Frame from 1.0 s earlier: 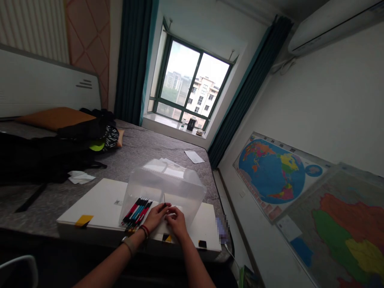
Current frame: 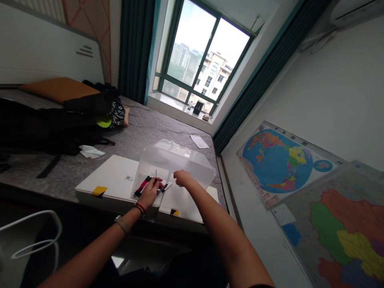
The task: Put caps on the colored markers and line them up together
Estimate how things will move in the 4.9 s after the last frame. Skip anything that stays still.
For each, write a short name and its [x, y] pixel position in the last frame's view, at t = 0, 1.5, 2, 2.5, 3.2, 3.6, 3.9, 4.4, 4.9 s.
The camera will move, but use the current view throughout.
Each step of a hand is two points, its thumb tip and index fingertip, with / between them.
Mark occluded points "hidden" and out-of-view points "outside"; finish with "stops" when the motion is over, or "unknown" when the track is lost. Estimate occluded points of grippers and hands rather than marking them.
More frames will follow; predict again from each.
black and clear pen: [169, 186] [175, 173] [178, 177] [177, 183] [174, 188] [173, 187] [172, 187] [175, 187] [178, 193]
left hand: [161, 181]/[162, 181] [164, 184]/[164, 184] [167, 181]/[169, 183] [171, 188]/[173, 188] [172, 194]/[173, 194] [173, 194]/[173, 193] [171, 190]/[172, 189] [174, 191]/[176, 191] [177, 196]/[179, 197]
right hand: [178, 182]/[176, 179] [174, 176]/[175, 175] [176, 180]/[176, 179] [175, 186]/[173, 186] [186, 186]/[185, 183] [184, 186]/[181, 186] [184, 188]/[182, 186] [186, 193]/[185, 193] [181, 191]/[183, 190]

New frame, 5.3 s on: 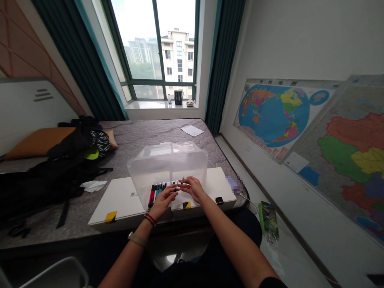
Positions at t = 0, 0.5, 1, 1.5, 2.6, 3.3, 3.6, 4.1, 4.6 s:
right hand: [185, 179]/[187, 180] [179, 184]/[180, 184] [182, 182]/[183, 183] [185, 181]/[185, 182] [189, 180]/[187, 177] [189, 180]/[188, 178] [181, 175]/[182, 176] [175, 180]/[177, 181] [178, 177]/[177, 178]

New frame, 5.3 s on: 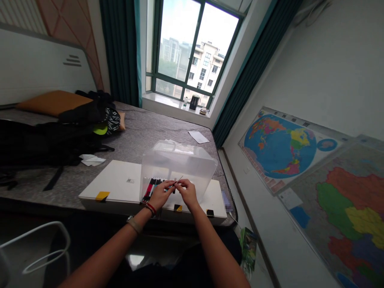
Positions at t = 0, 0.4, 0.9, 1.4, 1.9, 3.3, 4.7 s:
left hand: [176, 187]/[177, 184] [169, 183]/[171, 182] [169, 181]/[169, 178] [169, 182]/[172, 181] [167, 184]/[172, 182] [172, 184]/[175, 182] [176, 189]/[177, 186]
right hand: [177, 184]/[177, 183] [182, 178]/[182, 177] [181, 182]/[180, 182] [180, 182]/[178, 184] [172, 181]/[174, 181] [179, 178]/[180, 184] [182, 184]/[182, 191]

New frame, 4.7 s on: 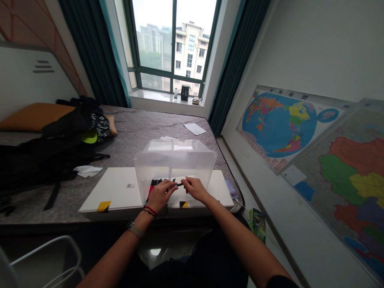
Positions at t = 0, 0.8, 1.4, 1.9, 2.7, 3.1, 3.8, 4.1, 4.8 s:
left hand: [177, 188]/[178, 184] [178, 192]/[177, 190] [171, 184]/[170, 185] [171, 181]/[171, 181] [174, 180]/[172, 179] [174, 180]/[173, 180] [177, 181]/[175, 179] [178, 181]/[175, 180] [180, 182]/[177, 181]
right hand: [182, 181]/[184, 188] [183, 177]/[180, 179] [187, 177]/[184, 178] [186, 177]/[183, 176] [188, 179]/[187, 177] [187, 180]/[185, 178] [188, 181]/[186, 183] [188, 181]/[186, 186] [188, 181]/[186, 188]

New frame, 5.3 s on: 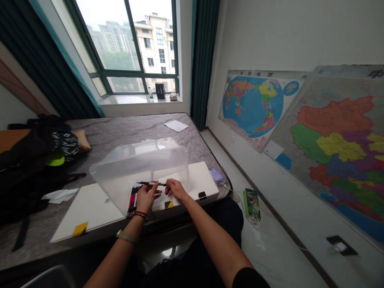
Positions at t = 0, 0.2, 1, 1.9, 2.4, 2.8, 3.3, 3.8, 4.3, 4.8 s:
black and clear pen: [154, 184] [154, 182] [158, 185] [162, 180] [162, 179] [165, 173] [194, 183] [188, 188] [186, 189] [185, 187]
bunch of colored markers: [135, 199] [135, 199] [135, 199] [142, 193] [157, 189] [165, 188] [175, 186] [178, 185] [181, 184] [181, 183]
left hand: [160, 183]/[158, 182] [162, 185]/[161, 185] [155, 208]/[153, 205] [154, 195]/[153, 188] [165, 194]/[166, 186] unknown
right hand: [167, 180]/[165, 186] [162, 187]/[163, 188] [161, 186]/[162, 185] [168, 182]/[167, 181] [168, 182]/[167, 181] [172, 179]/[170, 177] [200, 191]/[198, 188] [188, 188]/[187, 187] stops

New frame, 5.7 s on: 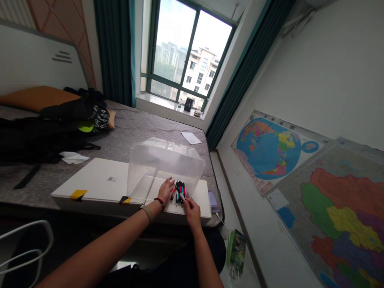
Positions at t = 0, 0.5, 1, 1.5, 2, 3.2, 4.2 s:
black and clear pen: [184, 198] [186, 204] [157, 184] [156, 182] stops
left hand: [168, 179]/[172, 177] [167, 183]/[168, 181] [158, 185]/[163, 182] [152, 183]/[157, 181] [152, 180]/[156, 174] [153, 180]/[155, 178] [154, 181]/[155, 178]
right hand: [186, 201]/[183, 199] [187, 208]/[187, 201] [155, 195]/[153, 194] [160, 179]/[157, 183] [164, 172]/[162, 182] [162, 173]/[161, 182] [161, 176]/[161, 182]

